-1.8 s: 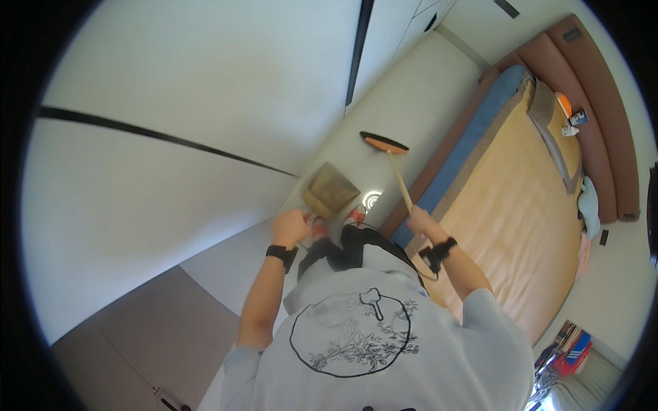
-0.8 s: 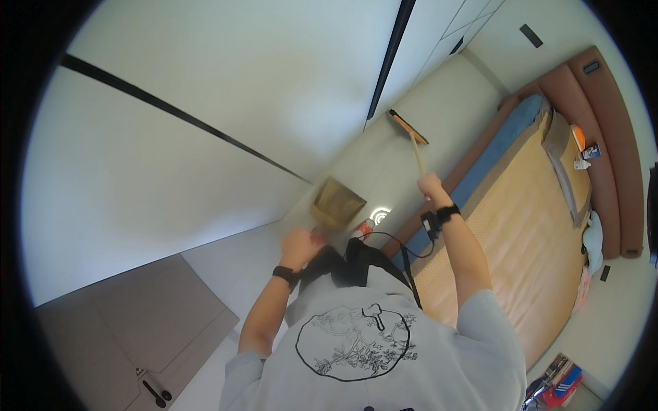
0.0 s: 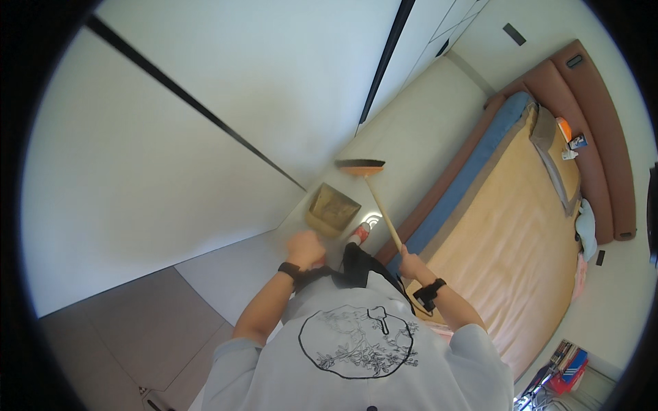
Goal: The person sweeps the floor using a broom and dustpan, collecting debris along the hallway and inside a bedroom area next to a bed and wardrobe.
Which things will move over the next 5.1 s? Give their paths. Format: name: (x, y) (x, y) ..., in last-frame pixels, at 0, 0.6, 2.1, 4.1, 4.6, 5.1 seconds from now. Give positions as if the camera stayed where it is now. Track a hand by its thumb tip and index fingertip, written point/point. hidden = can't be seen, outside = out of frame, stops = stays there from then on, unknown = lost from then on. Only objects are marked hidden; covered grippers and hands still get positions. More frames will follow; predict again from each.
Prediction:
orange broom with wooden handle: (370, 186) (371, 188) (366, 195) (356, 201) (354, 232) (359, 214)
tan long-handled dustpan: (332, 211) (313, 235) (303, 245) (309, 251) (312, 252) (305, 253)
left hand: (318, 246)/(317, 245) (297, 266)/(297, 262) (291, 270)/(289, 267) (283, 296)/(281, 293) (282, 294)/(279, 291) (277, 296)/(275, 293)
right hand: (402, 266)/(407, 246) (383, 248)/(388, 244) (378, 253)/(383, 254) (391, 265)/(393, 258) (397, 290)/(399, 282) (390, 279)/(394, 274)

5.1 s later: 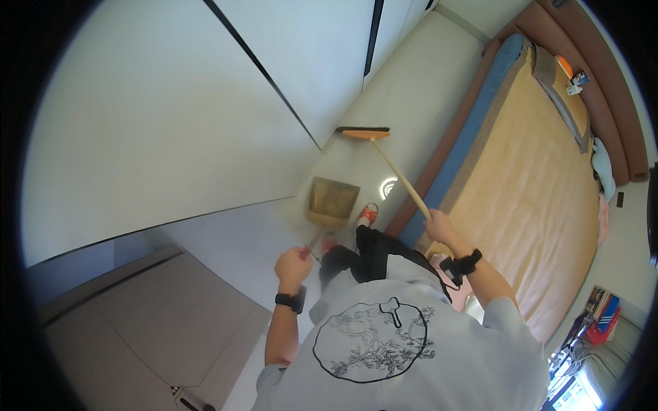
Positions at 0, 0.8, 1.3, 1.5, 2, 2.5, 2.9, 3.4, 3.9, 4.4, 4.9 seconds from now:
orange broom with wooden handle: (382, 154) (346, 192) (345, 223) (360, 210) (372, 198) (345, 240) (385, 199) (367, 199) (342, 245) (350, 193) (328, 241)
tan long-handled dustpan: (332, 202) (311, 215) (310, 229) (306, 235) (309, 235) (310, 237) (313, 238) (306, 248) (295, 256) (279, 270) (273, 275)
left hand: (308, 255)/(306, 252) (292, 244)/(291, 242) (294, 256)/(293, 252) (286, 263)/(285, 258) (286, 262)/(285, 259) (284, 262)/(282, 258) (280, 273)/(279, 269) (282, 281)/(282, 278) (278, 289)/(278, 285) (267, 303)/(266, 298) (265, 299)/(265, 297)
right hand: (426, 218)/(429, 213) (372, 263)/(377, 253) (379, 292)/(384, 286) (385, 283)/(389, 278) (383, 257)/(386, 254) (381, 301)/(382, 302) (397, 257)/(403, 254) (393, 260)/(397, 253) (386, 302)/(388, 298) (366, 244)/(371, 245) (362, 296)/(369, 288)

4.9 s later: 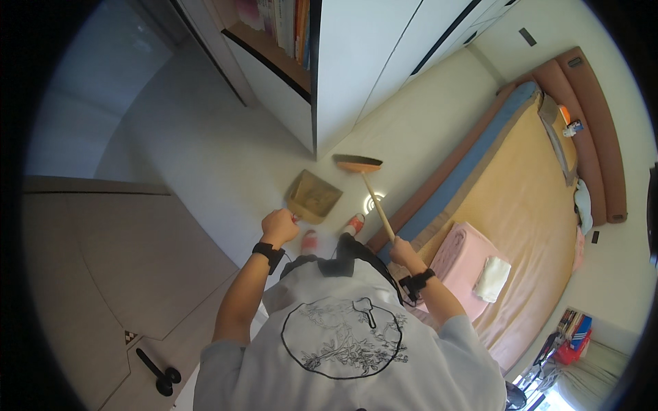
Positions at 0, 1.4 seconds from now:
orange broom with wooden handle: (368, 185) (333, 221)
tan long-handled dustpan: (313, 197) (296, 208)
left hand: (293, 224)/(292, 223) (278, 233)/(277, 231)
right hand: (391, 246)/(396, 241) (375, 283)/(376, 277)

